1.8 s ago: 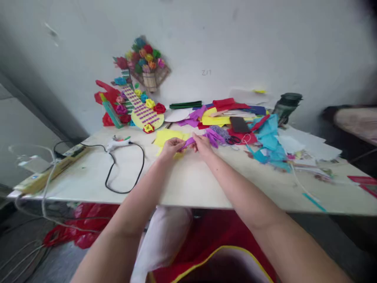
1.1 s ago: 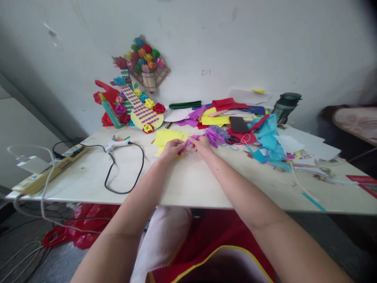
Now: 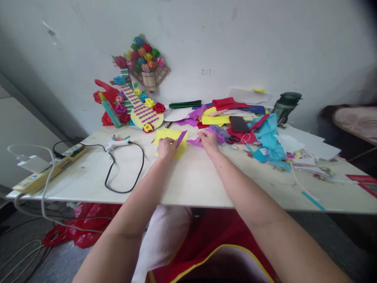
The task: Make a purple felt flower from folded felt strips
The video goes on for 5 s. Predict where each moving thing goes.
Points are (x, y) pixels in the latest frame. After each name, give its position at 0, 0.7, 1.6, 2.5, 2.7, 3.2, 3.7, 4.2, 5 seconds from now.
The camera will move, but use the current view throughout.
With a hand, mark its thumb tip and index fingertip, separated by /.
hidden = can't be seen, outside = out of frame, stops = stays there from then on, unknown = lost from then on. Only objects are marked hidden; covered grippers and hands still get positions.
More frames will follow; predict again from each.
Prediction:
purple felt strip: (196, 142) (197, 141) (198, 141) (196, 141) (196, 141) (195, 142) (194, 138) (182, 134) (179, 133)
left hand: (178, 141)/(176, 145) (178, 144)/(179, 142) (182, 146)/(185, 141) (183, 143)/(183, 139) (183, 142)/(183, 139) (170, 136)/(174, 140) (174, 133)/(178, 138) (190, 138)/(191, 140) (184, 139)/(184, 140)
right hand: (198, 132)/(197, 136) (205, 133)/(202, 133) (205, 134)/(202, 135) (200, 139)/(201, 140) (200, 139)/(200, 136) (196, 145)/(198, 144) (200, 140)/(198, 142) (189, 140)/(187, 142) (196, 138)/(190, 135)

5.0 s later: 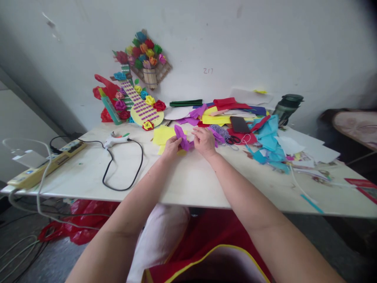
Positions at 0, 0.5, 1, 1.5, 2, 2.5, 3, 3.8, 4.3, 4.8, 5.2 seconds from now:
right hand: (196, 137)/(190, 134) (208, 137)/(201, 132) (203, 138)/(198, 139) (199, 135)/(193, 137) (198, 137)/(192, 138) (197, 138)/(191, 139) (196, 140)/(191, 141) (197, 139)/(193, 140) (195, 134)/(189, 136) (194, 136)/(189, 139) (193, 138)/(188, 140)

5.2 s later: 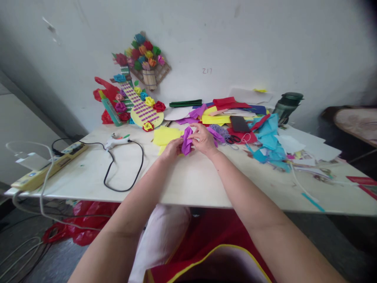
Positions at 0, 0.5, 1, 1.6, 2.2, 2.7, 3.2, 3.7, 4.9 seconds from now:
left hand: (185, 140)/(188, 141) (188, 142)/(189, 142) (187, 139)/(187, 141) (191, 140)/(187, 145) (185, 141)/(184, 142) (183, 142)/(183, 142) (177, 140)/(178, 140) (175, 131)/(179, 139) (183, 136)/(180, 142)
right hand: (193, 138)/(188, 140) (193, 139)/(188, 141) (192, 134)/(192, 134) (188, 140)/(189, 143) (188, 141)/(190, 143) (187, 142)/(187, 143) (183, 147)/(181, 142) (184, 141)/(182, 141) (183, 142)/(186, 146)

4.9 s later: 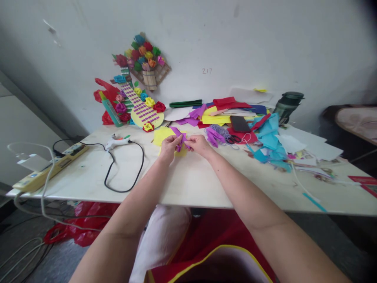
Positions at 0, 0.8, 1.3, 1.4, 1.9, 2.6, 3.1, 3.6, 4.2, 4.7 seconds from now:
folded purple felt strip: (181, 139) (191, 140) (192, 146) stops
loose purple felt strip: (214, 137) (214, 137) (214, 137) (214, 137) (214, 137) (214, 136) (214, 135) (214, 133) (203, 128) (195, 131)
left hand: (183, 136)/(180, 142) (186, 145)/(191, 140) (188, 148)/(194, 144) (188, 148)/(195, 146) (195, 151)/(196, 149) (194, 149)/(197, 145) (187, 142)/(189, 139) (184, 140)/(187, 138) (191, 129)/(190, 129) (191, 135)/(188, 134)
right hand: (184, 142)/(186, 146) (193, 142)/(196, 146) (192, 147)/(193, 151) (192, 148)/(193, 152) (212, 131)/(210, 131) (212, 137)/(216, 135) (215, 136)/(217, 136) (219, 135)/(217, 136) (207, 131)/(206, 132) (197, 134)/(196, 137)

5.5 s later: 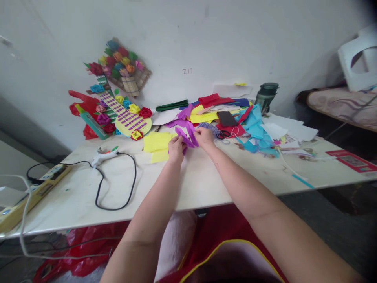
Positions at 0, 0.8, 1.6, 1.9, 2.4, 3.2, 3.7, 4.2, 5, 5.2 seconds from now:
right hand: (195, 133)/(193, 134) (189, 130)/(190, 134) (187, 135)/(188, 138) (187, 135)/(188, 137) (188, 136)/(187, 132) (186, 134)/(187, 136) (188, 135)/(186, 134) (187, 136)/(187, 135) (186, 131)/(191, 134) (186, 131)/(192, 135)

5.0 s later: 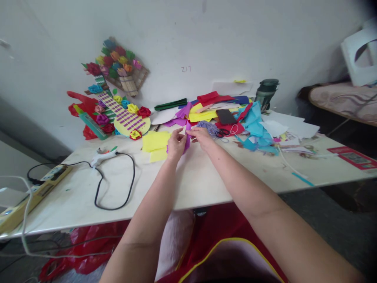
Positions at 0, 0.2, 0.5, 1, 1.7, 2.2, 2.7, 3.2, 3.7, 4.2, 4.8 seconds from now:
loose purple felt strip: (188, 134) (188, 133) (187, 138) (188, 137) (189, 135) (180, 132) (178, 130) (166, 133) (174, 134) (180, 134) (181, 135)
left hand: (188, 136)/(184, 130) (188, 137)/(187, 134) (191, 140)/(189, 137) (187, 140)/(186, 138) (186, 140)/(186, 140) (182, 132)/(180, 135) (181, 130)/(178, 136) (166, 128)/(166, 135) (172, 130)/(172, 136) (180, 131)/(179, 136) (181, 132)/(179, 137)
right hand: (184, 130)/(189, 133) (184, 130)/(190, 134) (187, 132)/(190, 134) (188, 132)/(190, 135) (187, 133)/(188, 137) (184, 132)/(185, 136) (180, 133)/(182, 137) (186, 140)/(180, 138) (186, 147)/(180, 147) (183, 144)/(180, 142) (184, 143)/(180, 140)

